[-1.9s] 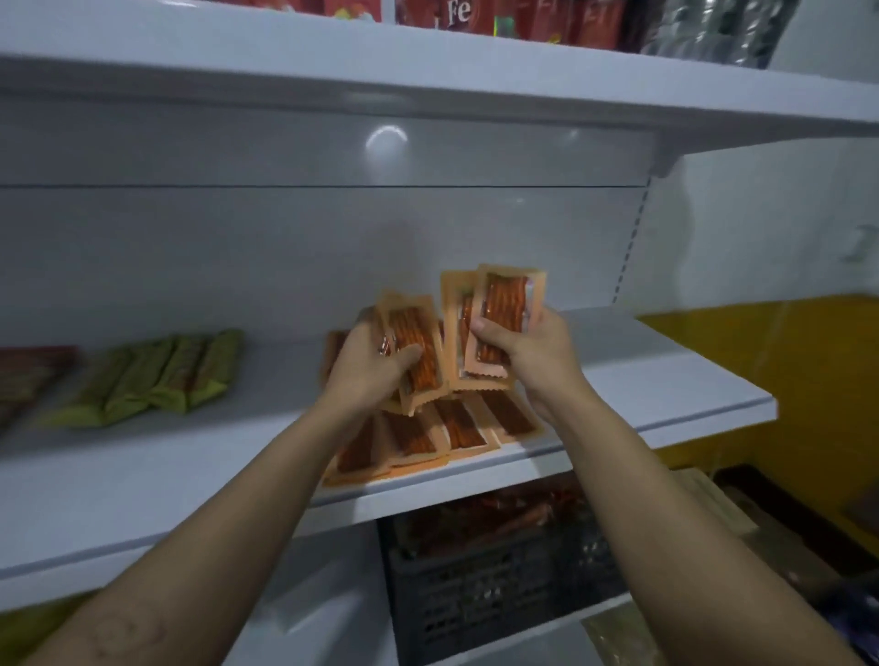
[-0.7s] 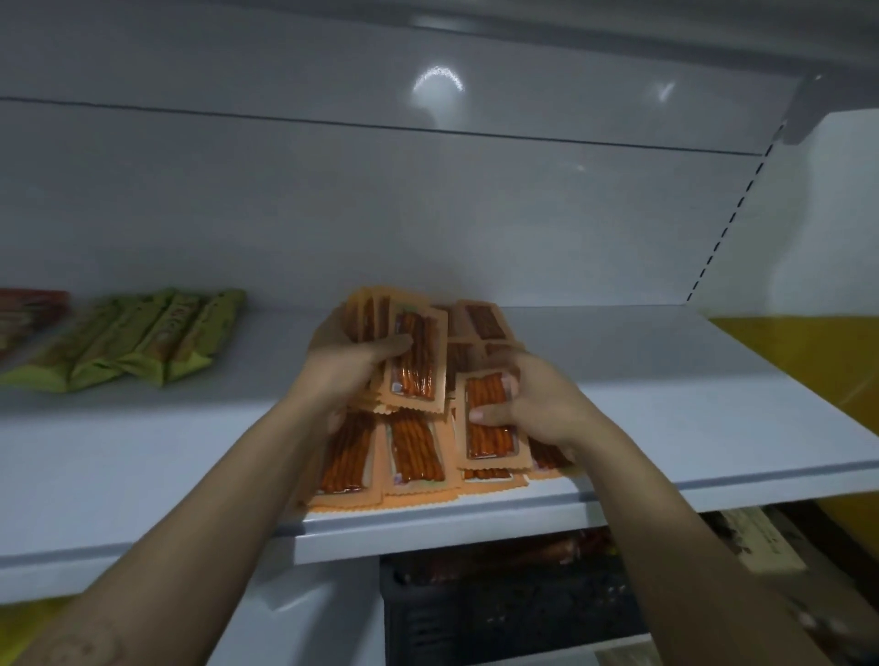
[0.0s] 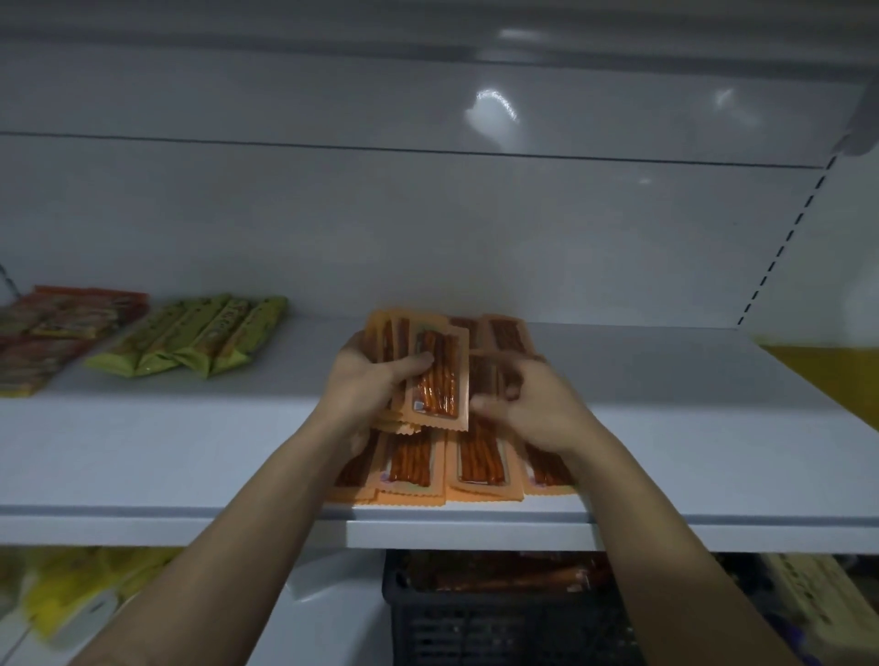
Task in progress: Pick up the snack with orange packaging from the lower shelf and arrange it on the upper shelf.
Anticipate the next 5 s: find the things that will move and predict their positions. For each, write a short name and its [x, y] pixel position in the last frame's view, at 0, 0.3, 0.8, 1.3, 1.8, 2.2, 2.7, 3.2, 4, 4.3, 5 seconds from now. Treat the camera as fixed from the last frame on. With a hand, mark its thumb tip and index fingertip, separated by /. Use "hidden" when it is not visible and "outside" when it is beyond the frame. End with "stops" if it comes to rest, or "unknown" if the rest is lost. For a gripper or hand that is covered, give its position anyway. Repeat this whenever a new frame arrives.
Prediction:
stack of orange snack packets: [394, 364] [438, 361] [417, 369] [416, 376] [410, 368] [289, 334] [299, 310] [303, 313] [354, 313] [351, 304] [386, 307]
orange snack packet: [437, 373] [490, 369] [545, 435] [545, 447] stops
orange snack packet: hidden hidden [459, 373] [462, 381] [457, 353] [439, 315] [381, 325] hidden hidden hidden hidden
orange snack packet: hidden hidden hidden hidden hidden [316, 324] [313, 305] [318, 305] [424, 326] stops
orange snack packet: hidden hidden hidden hidden hidden hidden hidden hidden [362, 307] [373, 298] [462, 319]
left hand: [435, 354]/[411, 333] [482, 353]/[459, 335] [457, 369]/[438, 355] [459, 377]/[431, 361] [427, 361]/[425, 348] [323, 324]/[314, 312] [329, 305]/[318, 302] [335, 306]/[335, 299] [382, 302]/[371, 308] [383, 297]/[373, 298] [407, 316]/[402, 306]
right hand: [477, 393]/[479, 355] [482, 363]/[501, 328] [541, 426]/[546, 395] [537, 407]/[541, 387] [453, 358]/[461, 313] [428, 321]/[440, 305] [380, 331]/[387, 324] [326, 313]/[344, 297] [425, 334]/[436, 324] [402, 292]/[412, 283] [474, 330]/[473, 320]

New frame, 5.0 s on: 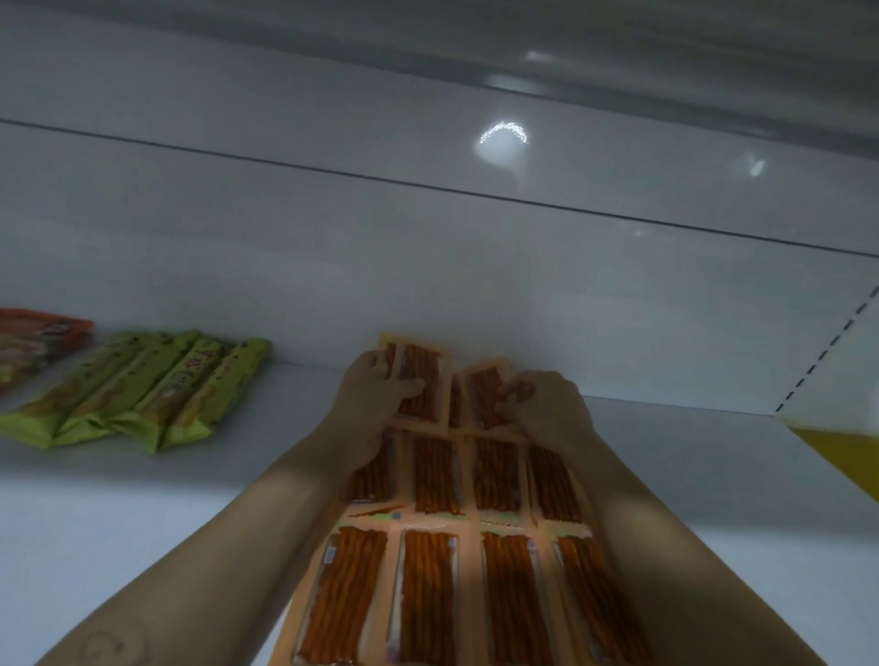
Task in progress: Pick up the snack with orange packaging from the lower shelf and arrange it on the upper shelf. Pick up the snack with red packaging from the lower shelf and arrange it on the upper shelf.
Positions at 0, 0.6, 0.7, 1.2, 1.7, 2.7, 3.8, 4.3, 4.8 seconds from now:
stack of orange snack packets: [394, 371] [432, 373] [440, 383] [428, 385] [390, 408] [398, 399] hidden hidden hidden
orange snack packet: [486, 395] [498, 411] [501, 414] [501, 414] [501, 414] [501, 414] hidden hidden hidden
orange snack packet: [419, 380] [463, 378] [500, 369] [539, 407] [544, 418] [551, 416] hidden hidden hidden
left hand: [420, 388]/[413, 371] [468, 374]/[460, 368] [451, 391]/[458, 376] [435, 382]/[434, 371] [402, 404]/[385, 376] [387, 468]/[383, 429] outside unknown
right hand: [496, 406]/[496, 394] [476, 391]/[480, 364] [509, 383]/[514, 359] [547, 412]/[556, 411] [525, 399]/[526, 400] [431, 489]/[424, 453] outside unknown

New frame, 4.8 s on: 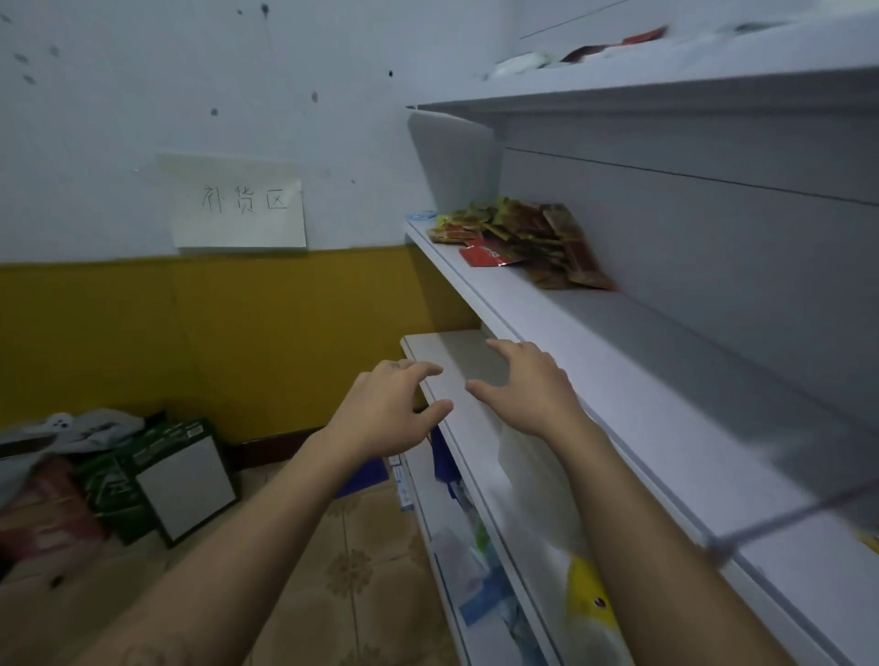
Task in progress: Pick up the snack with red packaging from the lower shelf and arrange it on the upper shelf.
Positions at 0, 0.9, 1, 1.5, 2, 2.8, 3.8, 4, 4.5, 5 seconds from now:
red snack packet: [489, 255] [489, 255] [489, 255] [489, 255] [482, 253] [493, 261] [491, 255] [490, 254] [504, 262] [520, 230]
red snack packet: hidden [478, 242] [478, 242] [478, 242] [486, 241] [478, 244] [469, 256] [468, 254] [478, 265] [494, 240]
red snack packet: hidden hidden hidden hidden hidden hidden [488, 248] [489, 250] [482, 255] [494, 272]
left hand: [455, 389]/[444, 353] [441, 263]/[443, 251] [442, 255]/[445, 245] [466, 242]/[474, 237] [480, 246]/[497, 235] [475, 239]/[488, 237] [473, 238]/[482, 234] [471, 242]/[476, 239] [478, 248]/[479, 253] [477, 249]/[483, 250]
right hand: [465, 369]/[489, 329] [452, 266]/[471, 255] [454, 261]/[473, 251] [478, 238]/[497, 243] [479, 240]/[495, 256] [481, 262]/[502, 249] [474, 239]/[498, 253] [467, 238]/[502, 251] [486, 259]/[513, 254] [499, 224]/[529, 219]

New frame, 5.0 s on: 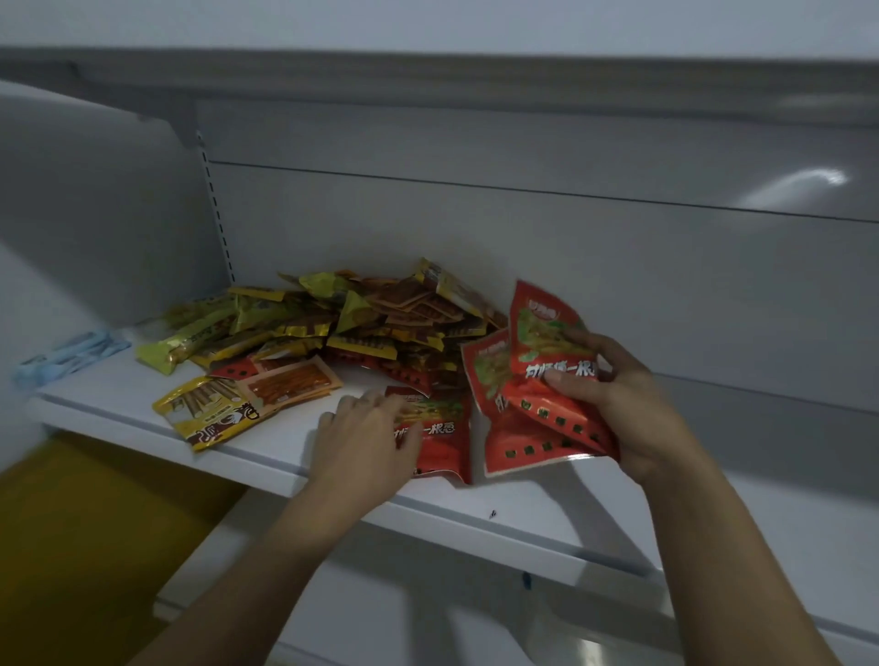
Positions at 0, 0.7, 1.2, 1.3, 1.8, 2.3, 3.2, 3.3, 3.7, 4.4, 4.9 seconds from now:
red snack packet: [556, 368] [510, 428] [511, 423] [512, 423] [532, 428] [508, 445] [612, 465] [722, 503] outside outside outside
red snack packet: [508, 409] [459, 452] [459, 443] [459, 448] [468, 455] [450, 434] [557, 412] [638, 440] outside outside outside
red snack packet: [433, 433] [430, 472] [430, 472] [430, 472] [430, 472] [440, 479] [510, 480] [574, 509] outside outside [834, 482]
red snack packet: [405, 372] [415, 379] [425, 392] [424, 406] [413, 428] [411, 450] [517, 405] [596, 422] outside outside [829, 418]
left hand: [426, 425]/[415, 411] [396, 395]/[409, 367] [386, 396]/[403, 393] [381, 409]/[400, 404] [404, 433]/[393, 423] [448, 424]/[420, 435] [593, 437]/[578, 412] [675, 462]/[646, 424] outside outside outside/[827, 415]
right hand: [538, 383]/[553, 338] [491, 423]/[530, 396] [494, 418]/[533, 392] [496, 418]/[536, 391] [511, 425]/[548, 390] [498, 440]/[536, 409] [607, 468]/[663, 435] [691, 494]/[755, 456] outside outside outside

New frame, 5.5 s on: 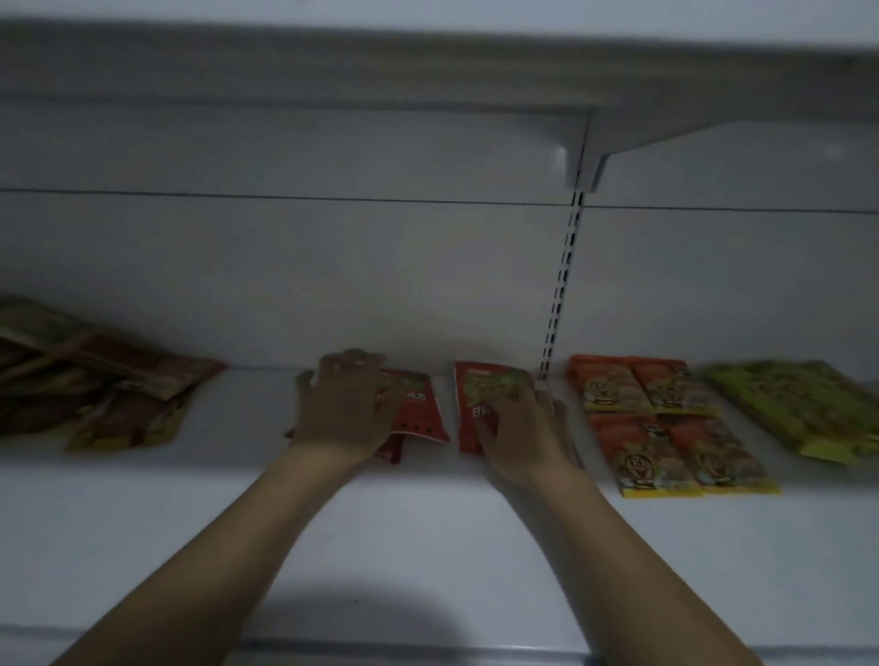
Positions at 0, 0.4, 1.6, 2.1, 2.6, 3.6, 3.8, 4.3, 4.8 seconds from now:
red snack packet: [492, 401] [505, 400] [515, 393] stops
red snack packet: [409, 405] [440, 403] stops
red snack packet: [378, 446] [326, 446] [377, 419] [357, 439] [337, 425] [433, 523] [441, 522] [437, 519] [436, 487]
red snack packet: [336, 409] [345, 413] [408, 411] [545, 488] [546, 529] [546, 530] [560, 537] [562, 523] [567, 516]
left hand: [399, 387]/[381, 353] [444, 430]/[456, 400] [362, 440]/[377, 401] [489, 511]/[468, 444] [365, 461]/[344, 419] [479, 585]/[462, 524] [488, 579]/[469, 515] [485, 617]/[468, 544] [507, 571]/[480, 524]
right hand: [481, 414]/[490, 401] [501, 423]/[496, 397] [454, 407]/[447, 383] [586, 499]/[568, 454] [533, 528]/[542, 479] [527, 546]/[529, 496] [530, 543]/[531, 487] [497, 535]/[499, 493] [511, 529]/[504, 485]

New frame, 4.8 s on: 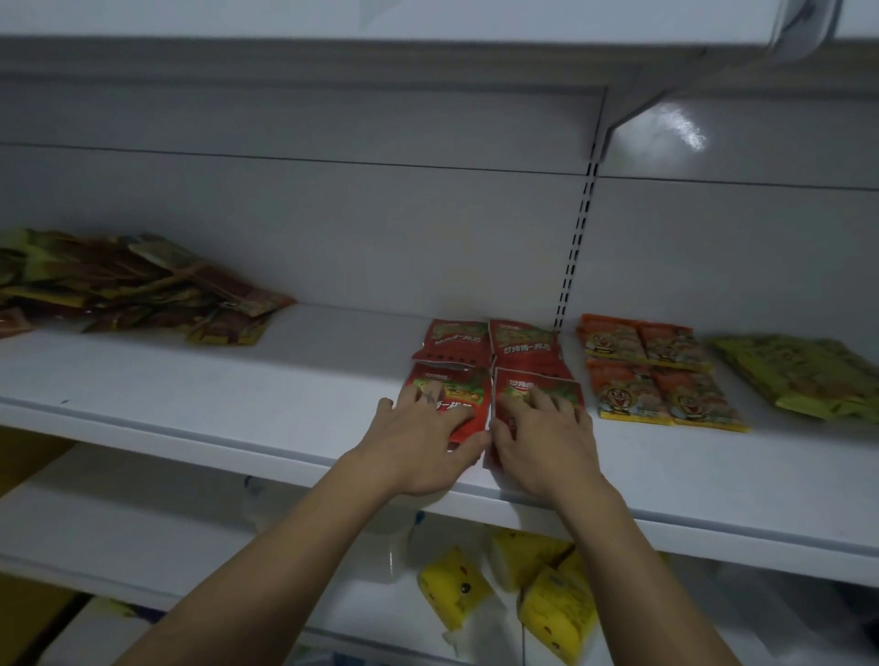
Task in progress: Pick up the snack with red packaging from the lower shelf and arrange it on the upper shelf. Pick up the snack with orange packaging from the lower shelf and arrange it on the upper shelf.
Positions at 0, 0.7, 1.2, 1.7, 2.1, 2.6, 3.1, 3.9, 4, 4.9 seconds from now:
red snack packet: [448, 398] [468, 404] [468, 404] [468, 404] [468, 404] [468, 404] hidden hidden hidden hidden
orange snack packet: hidden [228, 285] [228, 285] [228, 285] [226, 286] [213, 268] [189, 284] [71, 321] [79, 323] [81, 324]
orange snack packet: outside outside outside outside outside outside outside outside [8, 326] [40, 333]
left hand: [485, 434]/[474, 412] [243, 368]/[234, 339] [147, 333]/[148, 313] [188, 302]/[198, 277] [196, 297]/[198, 281] [178, 269]/[177, 271] [158, 306]/[158, 314] outside [10, 330]/outside [56, 316]/[16, 313]
right hand: [495, 412]/[496, 388] [261, 347]/[276, 305] [195, 311]/[218, 296] [216, 312]/[231, 291] [224, 302]/[246, 288] [204, 276]/[226, 261] [167, 278]/[180, 267] [57, 306]/[48, 290] [61, 308]/[52, 292] [66, 309]/[58, 292]

